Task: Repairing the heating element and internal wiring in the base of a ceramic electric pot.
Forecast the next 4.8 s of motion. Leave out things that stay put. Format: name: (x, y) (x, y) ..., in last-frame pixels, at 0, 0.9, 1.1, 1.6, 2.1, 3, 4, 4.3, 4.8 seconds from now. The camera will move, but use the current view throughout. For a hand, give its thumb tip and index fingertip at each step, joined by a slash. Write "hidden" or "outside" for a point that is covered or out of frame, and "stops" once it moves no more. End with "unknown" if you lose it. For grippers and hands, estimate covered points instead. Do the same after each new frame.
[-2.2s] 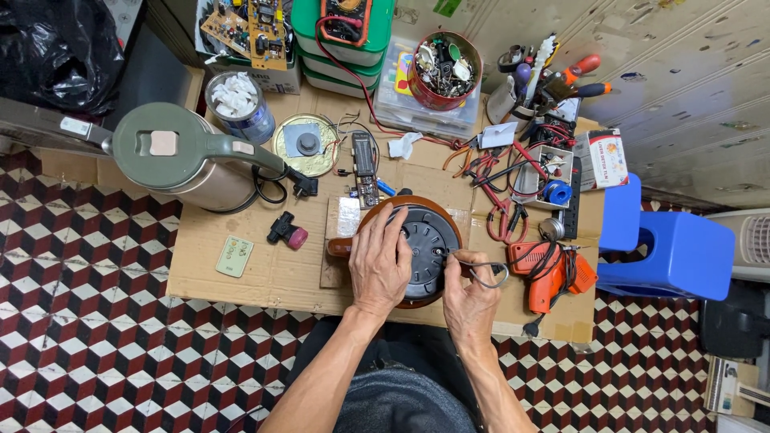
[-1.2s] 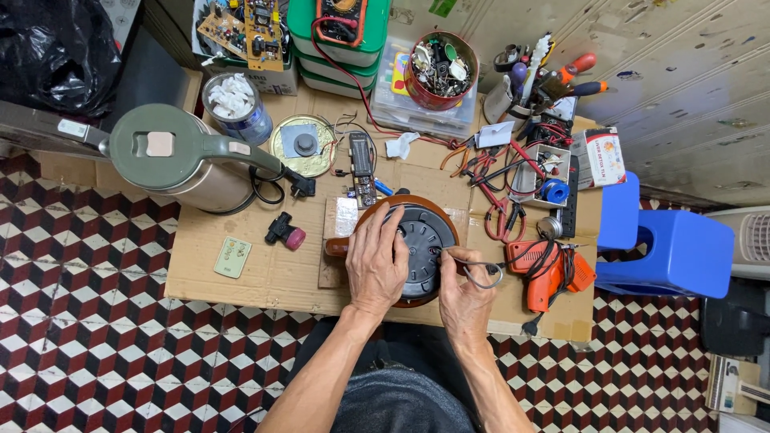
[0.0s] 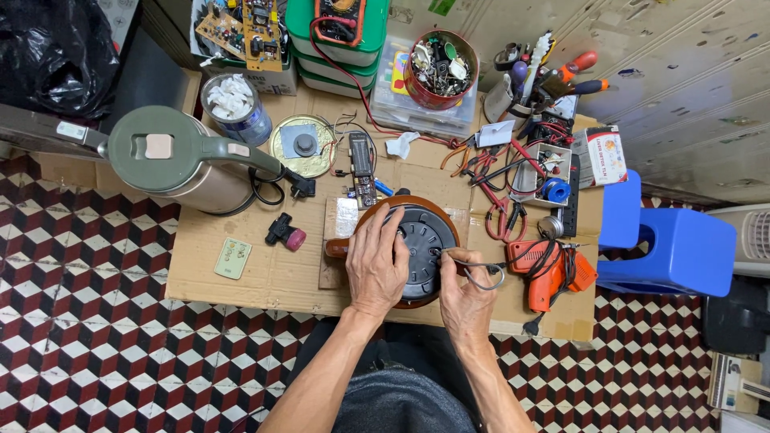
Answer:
left hand: (398, 238)/(397, 208) (398, 239)/(397, 208) (398, 238)/(397, 209) (398, 238)/(397, 208) (398, 238)/(397, 207) (430, 258)/(435, 227) (428, 258)/(429, 243) stops

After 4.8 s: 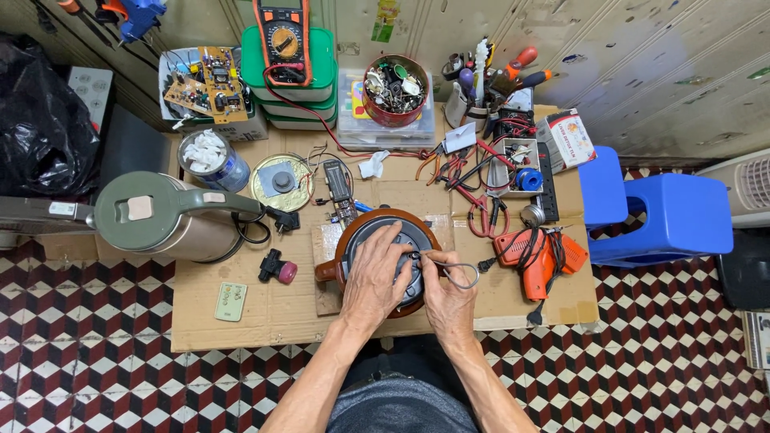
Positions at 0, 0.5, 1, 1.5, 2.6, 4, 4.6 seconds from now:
metal loop-handled screwdriver: (449, 268) (449, 267) (449, 268) (447, 267) (509, 309) (399, 238) (395, 235)
left hand: (408, 264)/(406, 249) (409, 264)/(407, 249) (407, 261)/(406, 245) (407, 257)/(413, 253) (299, 207)/(297, 203) (346, 254)/(329, 231) (344, 252)/(327, 229)
right hand: (426, 260)/(425, 256) (424, 262)/(426, 258) (428, 260)/(428, 255) (427, 259)/(428, 255) (469, 288)/(474, 286) (374, 245)/(376, 240) (372, 240)/(373, 236)

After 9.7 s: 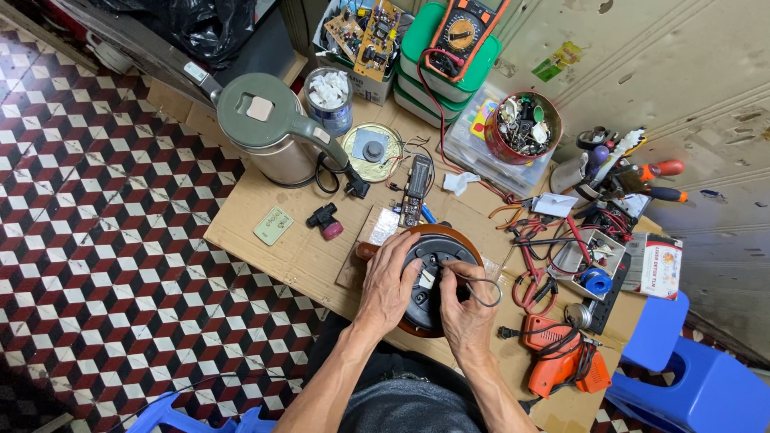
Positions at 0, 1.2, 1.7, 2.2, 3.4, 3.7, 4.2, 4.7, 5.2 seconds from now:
metal loop-handled screwdriver: (472, 284) (470, 280) (469, 280) (463, 264) (464, 276) (465, 278) stops

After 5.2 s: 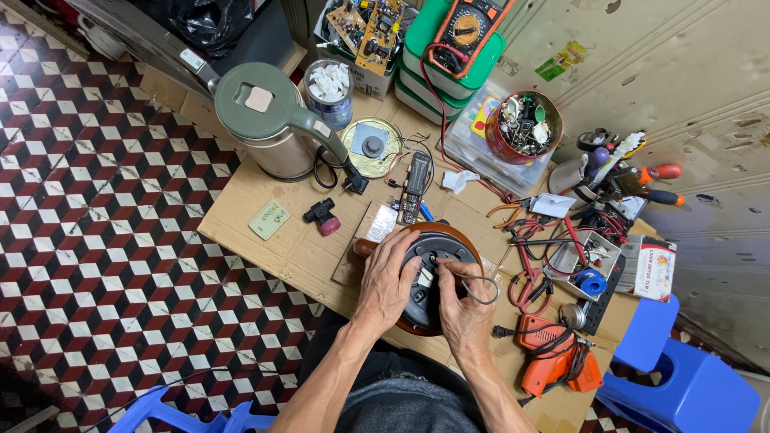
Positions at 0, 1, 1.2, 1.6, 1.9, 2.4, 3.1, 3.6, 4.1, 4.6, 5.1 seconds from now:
metal loop-handled screwdriver: (469, 281) (464, 289) (466, 288) (467, 286) (462, 294) stops
left hand: (417, 260)/(413, 231) (419, 260)/(416, 232) (418, 258)/(414, 231) (419, 261)/(415, 227) (422, 270)/(429, 231) (422, 262)/(429, 228) (424, 263)/(434, 226) (423, 261)/(432, 226) (423, 264)/(432, 226) (422, 267)/(430, 235) (423, 267)/(430, 242)

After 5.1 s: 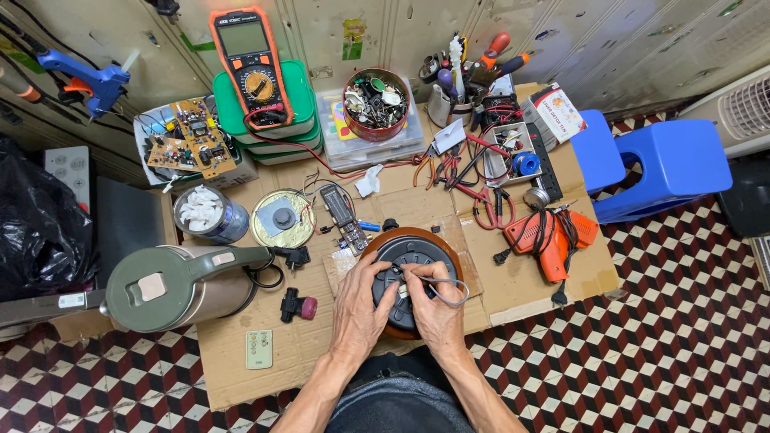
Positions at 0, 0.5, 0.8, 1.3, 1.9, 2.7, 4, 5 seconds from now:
metal loop-handled screwdriver: (438, 285) (440, 285) (438, 285) (442, 284) (442, 285) (440, 285) (482, 266) (461, 225)
right hand: (408, 275)/(410, 274) (410, 276)/(412, 275) (410, 275)/(412, 274) (412, 276)/(414, 276) (412, 276)/(414, 275) (411, 276)/(413, 274) (444, 264)/(447, 264) (429, 242)/(434, 239)

